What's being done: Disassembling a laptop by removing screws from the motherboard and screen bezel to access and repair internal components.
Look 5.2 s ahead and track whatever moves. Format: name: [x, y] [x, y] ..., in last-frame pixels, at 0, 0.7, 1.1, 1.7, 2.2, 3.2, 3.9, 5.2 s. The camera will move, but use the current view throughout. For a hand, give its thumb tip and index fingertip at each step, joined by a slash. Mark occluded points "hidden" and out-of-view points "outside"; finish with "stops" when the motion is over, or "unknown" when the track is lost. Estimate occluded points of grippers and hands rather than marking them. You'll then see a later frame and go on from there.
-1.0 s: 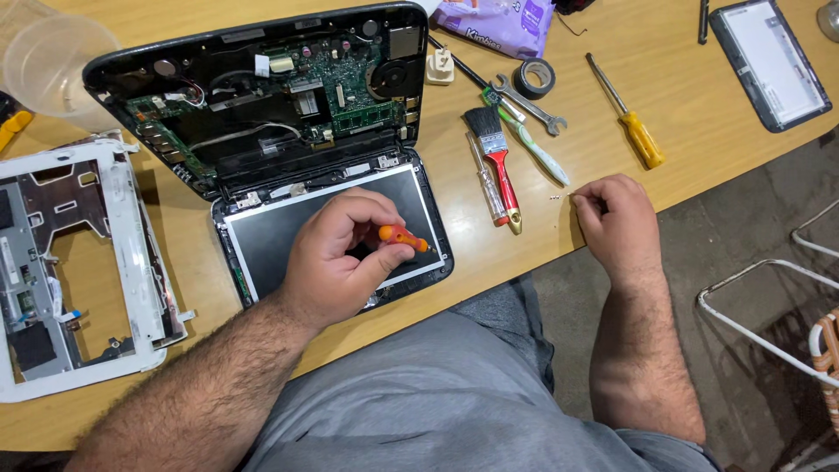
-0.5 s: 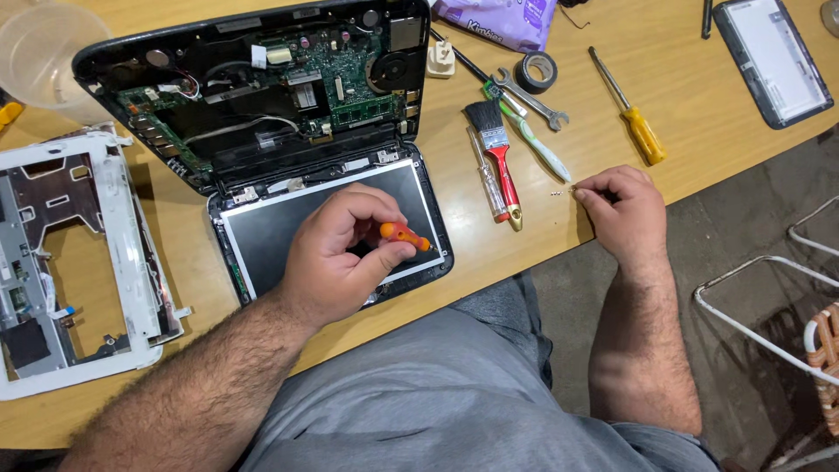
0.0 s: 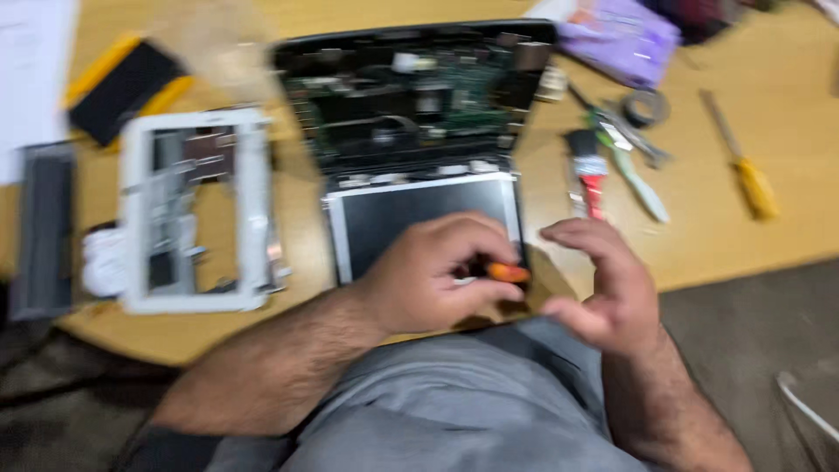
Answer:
orange-handled screwdriver: [505, 273] [408, 269] [416, 265] [459, 216] [404, 190] [327, 180] [319, 186] [310, 195]
left hand: [513, 290]/[507, 257] [162, 77]/[122, 25] [172, 79]/[137, 40] [171, 80]/[135, 46] [168, 71]/[112, 26] [324, 217]/[316, 200] [326, 219]/[319, 198] [328, 224]/[320, 201]
right hand: [551, 293]/[567, 235] [429, 247]/[394, 247] [434, 241]/[401, 244] [438, 217]/[432, 213] [386, 207]/[373, 182] [316, 190]/[303, 154] [311, 188]/[303, 158] [305, 198]/[295, 173]

